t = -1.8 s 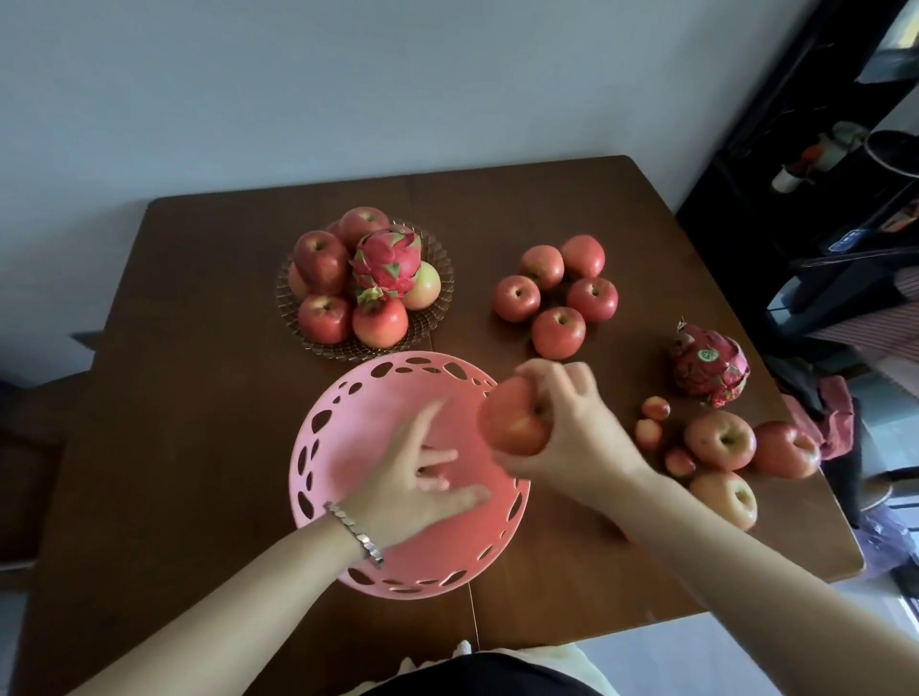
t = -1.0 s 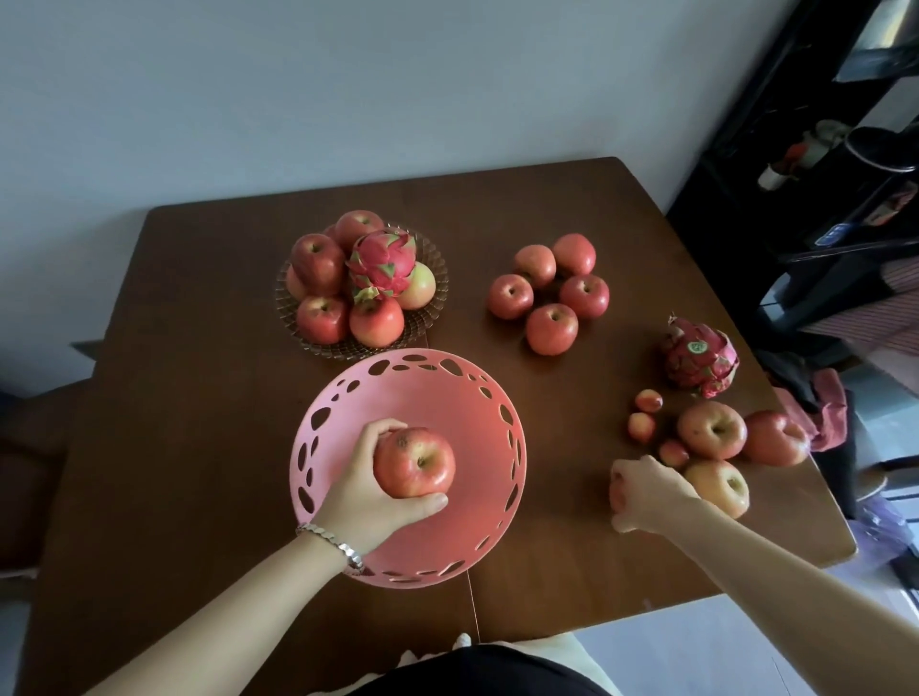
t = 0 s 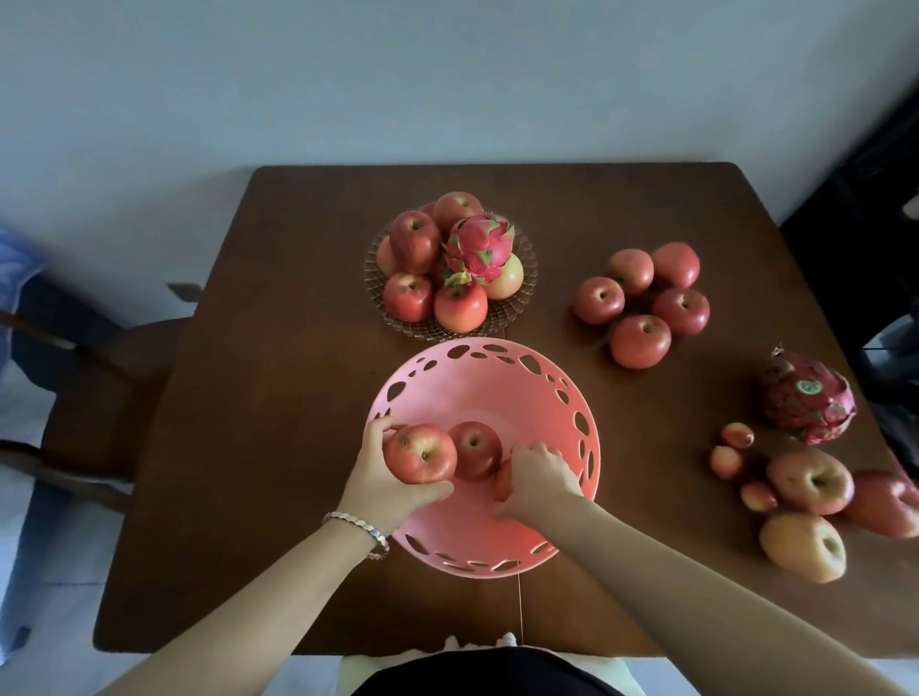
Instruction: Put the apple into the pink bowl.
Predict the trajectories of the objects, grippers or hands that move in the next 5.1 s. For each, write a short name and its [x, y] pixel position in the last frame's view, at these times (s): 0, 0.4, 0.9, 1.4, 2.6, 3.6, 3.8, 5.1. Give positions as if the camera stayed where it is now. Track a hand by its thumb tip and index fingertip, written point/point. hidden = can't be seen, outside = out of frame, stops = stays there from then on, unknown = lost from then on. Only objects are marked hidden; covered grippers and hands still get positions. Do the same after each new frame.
red apple: [475, 449] [462, 441] [492, 415] [500, 412] stops
orange-red apple: [421, 455] [418, 456] [438, 435] [444, 420] stops
red apple: [515, 479] [515, 480] [513, 480] [516, 471] [510, 451] [451, 475] [449, 473] [454, 491]
red apple: [640, 342] [640, 342] [640, 342] [640, 342] [640, 342] [640, 342] [636, 338] [505, 473]
left hand: [452, 489]/[416, 423] [450, 488]/[412, 426] [469, 454]/[430, 413] [458, 439]/[424, 389] [432, 445]/[441, 390] [468, 490]/[452, 437] [470, 486]/[440, 452] [447, 504]/[451, 389]
right hand: [495, 509]/[514, 459] [451, 482]/[464, 400] [481, 443]/[504, 386] [500, 502]/[538, 442] [506, 430]/[495, 459] [531, 432]/[520, 433] [604, 351]/[607, 317] [483, 504]/[521, 455]

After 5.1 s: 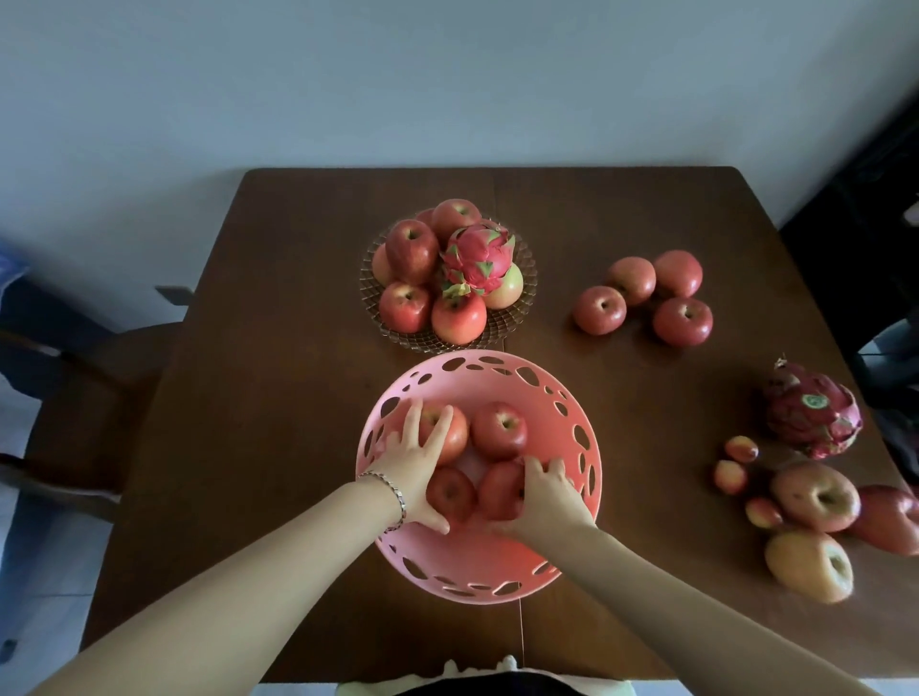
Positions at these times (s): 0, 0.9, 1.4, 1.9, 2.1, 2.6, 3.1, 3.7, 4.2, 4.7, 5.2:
pale red-yellow apple: [814, 497] [814, 497] [829, 503] [692, 442] [564, 454] [554, 462] [544, 444] [545, 442] stops
yellow apple: [808, 565] [808, 565] [808, 565] [808, 565] [808, 565] [808, 565] [808, 565] [808, 565] [805, 546] [801, 526] [718, 504]
left hand: [446, 526]/[450, 404] [551, 428]/[533, 437] [571, 437]/[564, 442] [644, 439]/[624, 406] [590, 455]/[564, 407] [480, 449]/[479, 450] [520, 504]/[509, 455] [531, 515]/[510, 459] [580, 441]/[578, 431] [679, 504]/[689, 476] [732, 553]/[731, 454]
right hand: [483, 526]/[522, 472] [676, 431]/[673, 399] [775, 493]/[789, 465] [655, 465]/[688, 381] [537, 514]/[534, 406] [527, 497]/[552, 438] [531, 472]/[535, 400] [557, 488]/[556, 429] [727, 489]/[760, 451] [756, 529]/[776, 511] [738, 493]/[736, 450]

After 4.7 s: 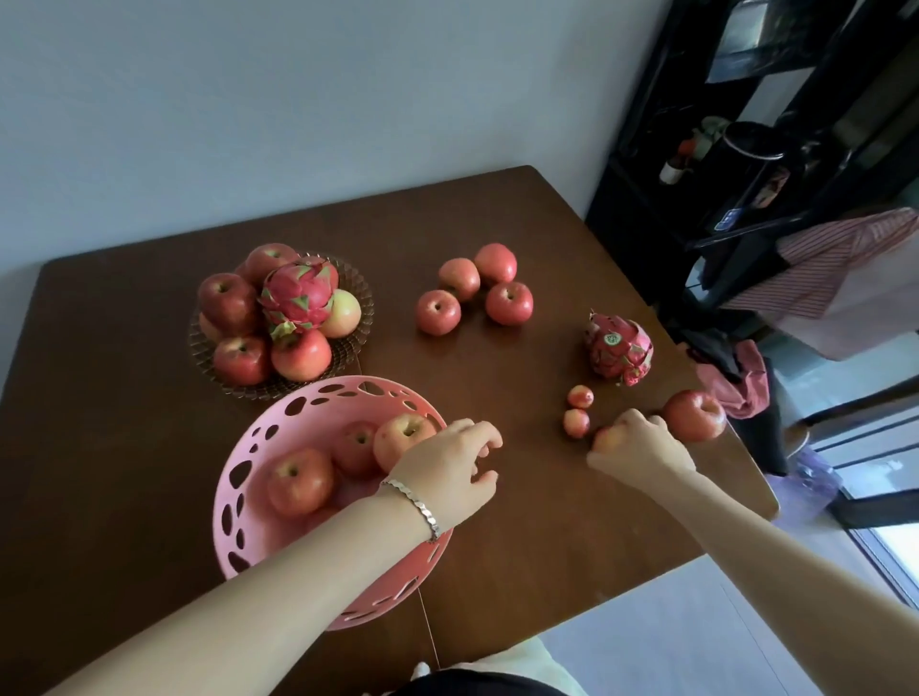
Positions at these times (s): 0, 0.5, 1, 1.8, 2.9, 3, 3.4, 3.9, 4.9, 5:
yellow apple: [616, 443] [524, 448] [515, 447] [298, 492] [290, 571] [292, 570] [292, 569] [385, 501] [410, 508] [405, 508]
large red apple: [694, 416] [694, 416] [686, 423] [414, 514] [363, 567] [364, 567] [365, 565] [375, 566] stops
left hand: [501, 459]/[508, 432] [550, 484]/[534, 403] [539, 482]/[518, 407] [349, 507]/[298, 458] [296, 606]/[314, 517] [289, 598]/[322, 516] [313, 604]/[302, 516] [376, 549]/[340, 455] [385, 540]/[383, 514] [364, 492]/[366, 472]
right hand: [586, 459]/[606, 438] [546, 433]/[552, 398] [676, 451]/[695, 403] [404, 553]/[409, 473] [342, 584]/[333, 528] [343, 591]/[333, 530] [344, 592]/[335, 521] [385, 539]/[352, 454] [387, 536]/[413, 455] [384, 526]/[407, 452]

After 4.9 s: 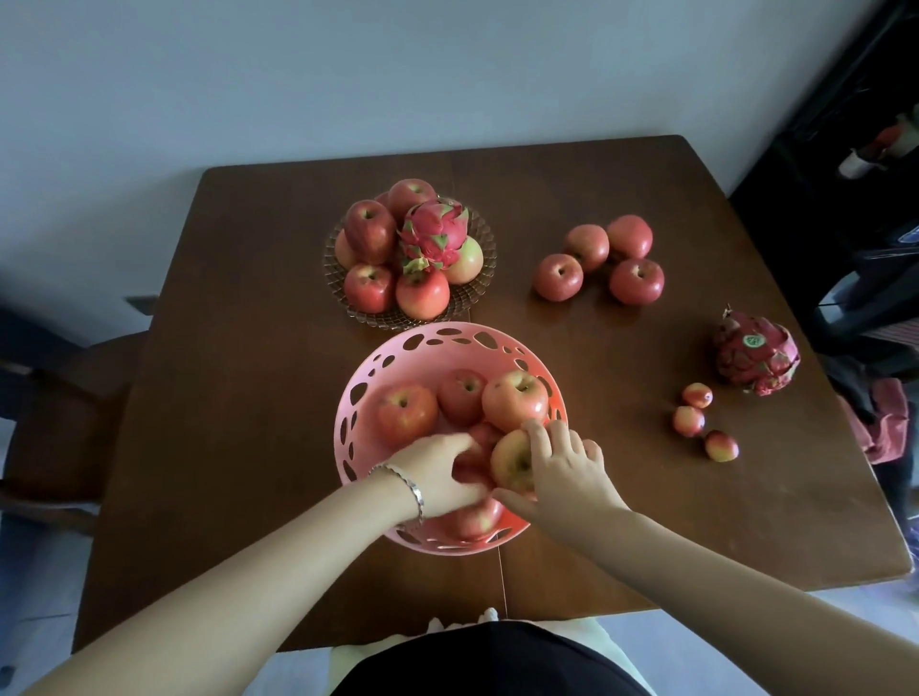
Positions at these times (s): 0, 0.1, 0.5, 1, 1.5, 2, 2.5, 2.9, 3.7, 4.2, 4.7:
red apple: [557, 277] [557, 277] [557, 277] [550, 273] [457, 363] [396, 477] [382, 461] [379, 457] [401, 420] [401, 420] [379, 465]
dark red apple: [636, 281] [636, 281] [636, 281] [636, 281] [636, 281] [636, 281] [636, 281] [636, 281] [629, 280] [546, 299] [418, 452]
left hand: [491, 484]/[488, 460] [477, 434]/[479, 417] [505, 301]/[511, 303] [492, 281]/[496, 272] [495, 394]/[469, 335] [407, 509]/[410, 445] [398, 487]/[379, 428] [415, 474]/[368, 429] [516, 294]/[518, 301] [546, 351]/[543, 267] [395, 495]/[400, 405]
right hand: [490, 482]/[523, 412] [494, 471]/[521, 408] [574, 289]/[577, 255] [539, 299]/[542, 249] [454, 432]/[437, 321] [462, 470]/[448, 427] [452, 527]/[434, 462] [453, 528]/[442, 467] [611, 302]/[629, 257] [520, 321]/[539, 290] [405, 496]/[413, 412]

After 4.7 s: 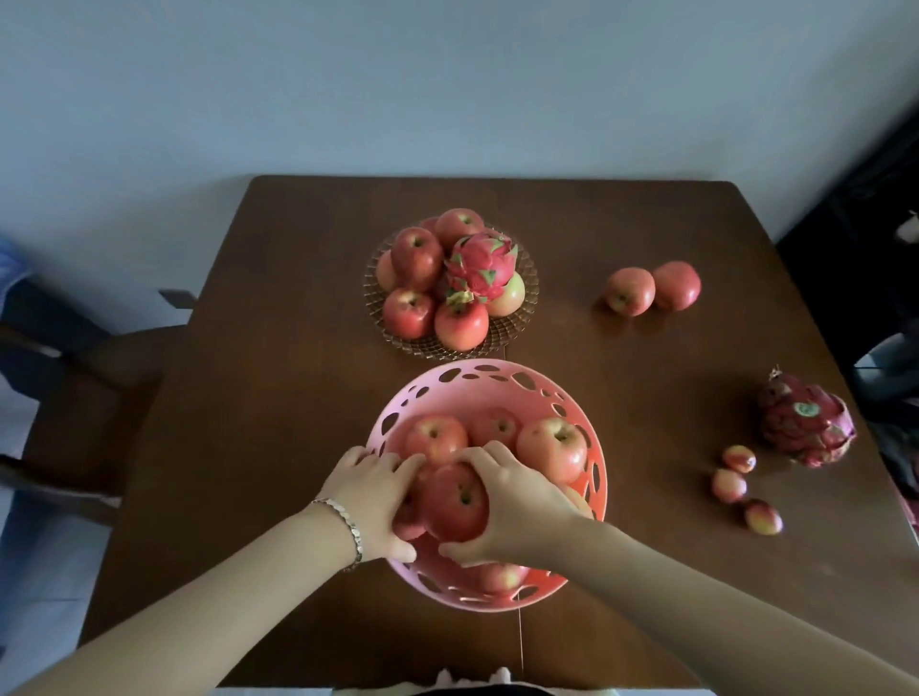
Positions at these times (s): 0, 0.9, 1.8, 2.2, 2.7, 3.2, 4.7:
red apple: [409, 509] [402, 455] [401, 474] [401, 487] stops
dark red apple: [452, 502] [423, 532] [429, 543] stops
orange-red apple: [629, 291] [629, 291] [629, 291] [629, 291] [632, 290] [619, 302] [437, 408]
pinkish-red apple: [675, 286] [675, 286] [675, 286] [675, 286] [673, 283] [656, 293] [494, 395]
left hand: [421, 540]/[432, 442] [389, 484]/[432, 411] [391, 521]/[433, 432] [488, 361]/[497, 357] [632, 305]/[627, 265] [645, 313]/[624, 277] [446, 436]/[444, 379]
right hand: [435, 549]/[447, 454] [437, 572]/[417, 483] [422, 577]/[437, 482] [522, 415]/[518, 402] [673, 301]/[674, 250] [651, 302]/[649, 268] [463, 399]/[508, 364]

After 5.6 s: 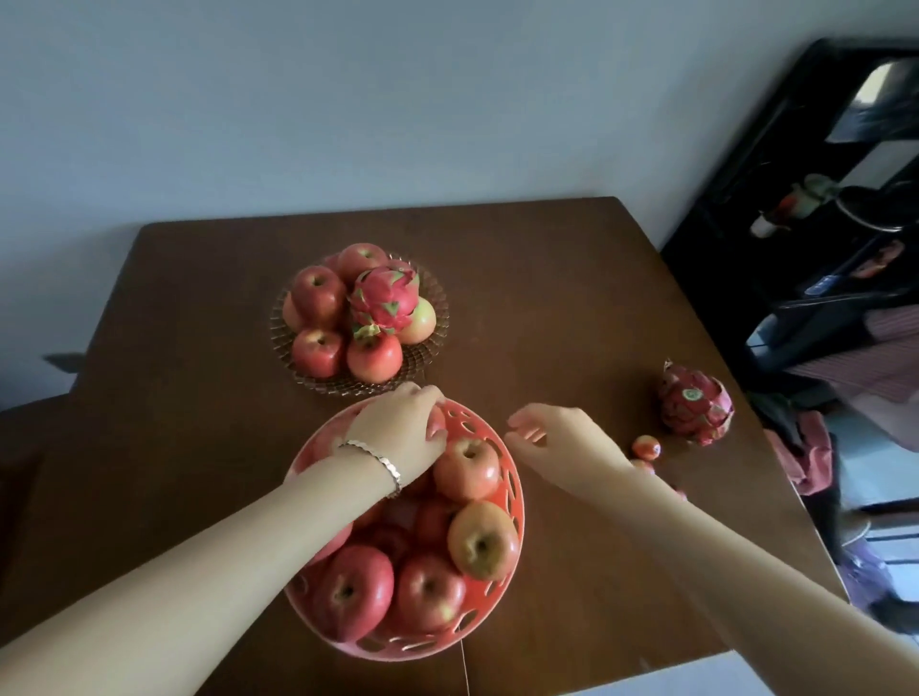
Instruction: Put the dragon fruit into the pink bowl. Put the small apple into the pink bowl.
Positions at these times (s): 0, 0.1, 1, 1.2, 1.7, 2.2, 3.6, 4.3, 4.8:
red apple: [329, 537] [329, 537] [329, 537] [329, 521] [326, 518] hidden [305, 527] stops
dragon fruit with sticker: [695, 403] [695, 403] [640, 373] [519, 426] [386, 502] [409, 508] stops
small apple: [646, 448] [646, 448] [646, 448] [646, 448] [646, 448] [646, 448] [513, 425] [430, 416] [382, 411]
small apple: [642, 468] [642, 468] [642, 468] [642, 468] [642, 468] [642, 468] [522, 458] hidden hidden
small red-yellow apple: [673, 499] [673, 499] [673, 499] [673, 499] [673, 499] [673, 499] hidden [474, 415] [465, 420]
left hand: [447, 426]/[443, 404] [478, 427]/[476, 422] [449, 427]/[452, 413] [388, 504]/[370, 445] [352, 539]/[345, 448] [424, 544]/[420, 440] [464, 418]/[488, 436] [384, 445]/[404, 432] [391, 420]/[382, 379]
right hand: [505, 434]/[505, 423] [581, 403]/[581, 384] [615, 399]/[648, 340] [500, 472]/[519, 371] [388, 558]/[390, 470] [481, 517]/[474, 453] [489, 472]/[482, 407] [443, 411]/[472, 417] [455, 435]/[461, 397]

